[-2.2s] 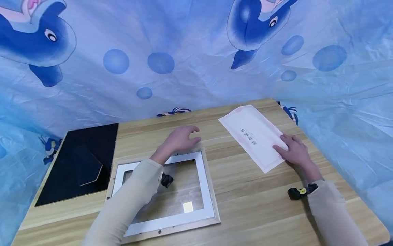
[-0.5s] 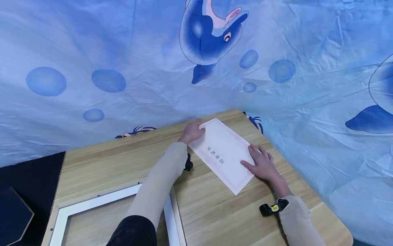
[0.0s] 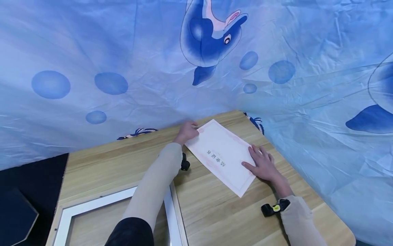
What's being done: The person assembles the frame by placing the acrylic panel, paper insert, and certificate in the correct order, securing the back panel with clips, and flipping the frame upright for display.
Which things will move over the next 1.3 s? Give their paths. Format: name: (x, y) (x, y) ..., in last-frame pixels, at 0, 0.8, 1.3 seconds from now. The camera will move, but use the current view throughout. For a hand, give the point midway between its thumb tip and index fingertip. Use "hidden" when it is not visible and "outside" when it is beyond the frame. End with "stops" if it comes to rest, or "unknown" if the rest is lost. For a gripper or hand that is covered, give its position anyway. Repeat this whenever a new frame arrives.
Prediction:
pink-bordered paper certificate: (223, 156) (218, 147) (207, 141)
left hand: (194, 130) (181, 127) (165, 124)
right hand: (245, 156) (256, 147) (243, 155)

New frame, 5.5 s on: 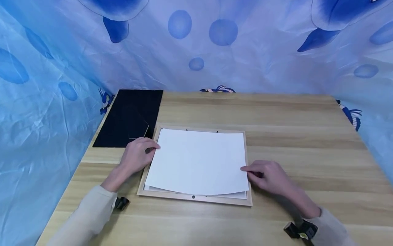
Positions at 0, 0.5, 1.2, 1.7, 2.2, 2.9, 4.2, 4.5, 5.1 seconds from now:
left hand: (152, 149) (153, 149) (154, 151) (156, 155) (156, 157) (156, 165) (137, 136) (119, 124) (126, 130)
right hand: (243, 173) (242, 172) (241, 171) (241, 172) (237, 159) (234, 144) (240, 140) (241, 141) (241, 143)

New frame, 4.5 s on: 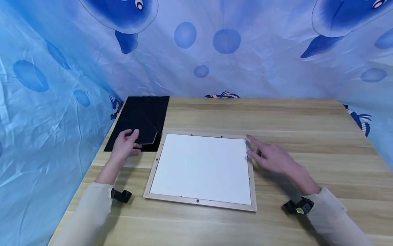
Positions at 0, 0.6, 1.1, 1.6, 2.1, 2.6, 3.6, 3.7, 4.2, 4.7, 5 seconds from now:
black back panel with stand: (139, 123) (138, 124) (138, 124) (139, 125) (136, 123) (135, 120) (132, 112) (132, 110) (129, 103) (126, 87) (127, 82)
left hand: (127, 128) (134, 134) (133, 134) (130, 134) (125, 133) (119, 130) (107, 125) (103, 127) (96, 130) (87, 130) (84, 132)
right hand: (245, 145) (245, 147) (244, 148) (244, 148) (243, 149) (243, 149) (244, 150) (243, 149) (229, 145) (225, 133) (216, 114)

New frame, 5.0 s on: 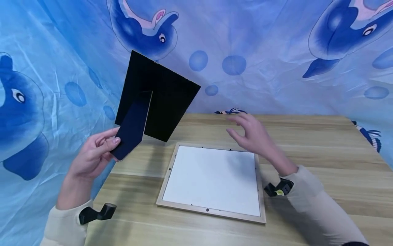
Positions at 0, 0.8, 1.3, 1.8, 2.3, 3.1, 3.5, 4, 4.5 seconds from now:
black back panel with stand: (154, 96) (170, 87) (179, 85) (186, 83) (195, 81) (203, 81) (211, 85) (216, 103) (217, 120)
left hand: (117, 135) (120, 145) (126, 148) (133, 148) (149, 149) (158, 147) (153, 136) (162, 136) (163, 141)
right hand: (224, 124) (212, 79) (219, 85) (225, 84) (237, 81) (250, 83) (258, 89) (267, 107) (266, 126)

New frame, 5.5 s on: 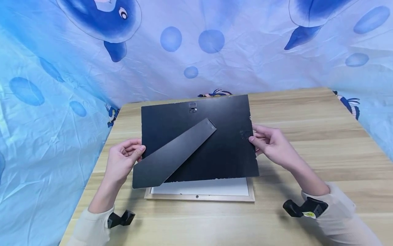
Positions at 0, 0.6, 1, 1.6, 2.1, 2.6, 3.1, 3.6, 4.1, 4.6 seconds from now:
black back panel with stand: (198, 141) (198, 148) (199, 152) (199, 156) (199, 159) (199, 160) (199, 161) (198, 164) stops
left hand: (140, 147) (145, 152) (148, 155) (148, 158) (150, 161) (151, 162) (152, 162) (151, 164) (151, 164) (151, 168)
right hand: (245, 133) (242, 143) (240, 149) (239, 155) (240, 156) (240, 157) (239, 162) stops

